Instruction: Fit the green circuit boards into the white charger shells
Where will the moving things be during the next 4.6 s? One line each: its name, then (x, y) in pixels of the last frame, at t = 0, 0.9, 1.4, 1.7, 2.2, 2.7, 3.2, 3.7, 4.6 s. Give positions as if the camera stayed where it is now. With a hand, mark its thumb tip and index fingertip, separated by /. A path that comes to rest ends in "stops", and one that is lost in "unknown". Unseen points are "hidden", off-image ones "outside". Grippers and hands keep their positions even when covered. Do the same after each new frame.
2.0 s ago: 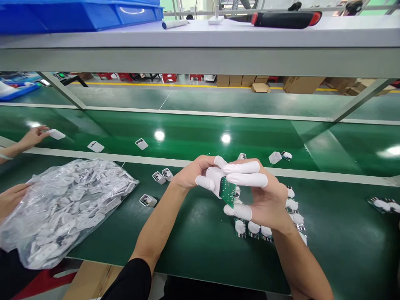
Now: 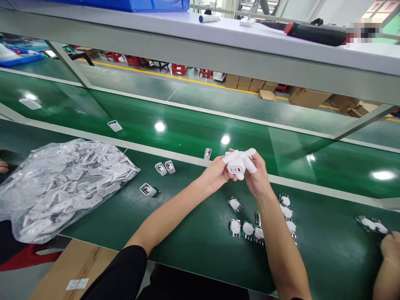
white charger shell: (236, 166) (197, 148) (175, 144) (155, 140) stops
white charger shell: (283, 162) (283, 162) (194, 152) (191, 143) (165, 133) (203, 149) (207, 144) (228, 171) (225, 170)
green circuit board: (294, 163) (294, 163) (294, 163) (294, 163) (204, 148) (220, 163) (249, 159) (245, 184) (238, 185)
left hand: (241, 148)/(240, 160) (177, 120)/(176, 117) (199, 133)/(201, 126) (212, 154)/(210, 146) (203, 133)/(203, 135) (232, 157)/(225, 152) (235, 157)/(225, 149) (236, 168)/(231, 168) (241, 170)/(231, 168)
right hand: (243, 158)/(242, 159) (196, 148)/(200, 147) (214, 153)/(214, 148) (218, 135)/(219, 143) (213, 145)/(217, 147) (237, 147)/(228, 152) (241, 168)/(259, 152) (238, 201)/(262, 179) (232, 200)/(254, 179)

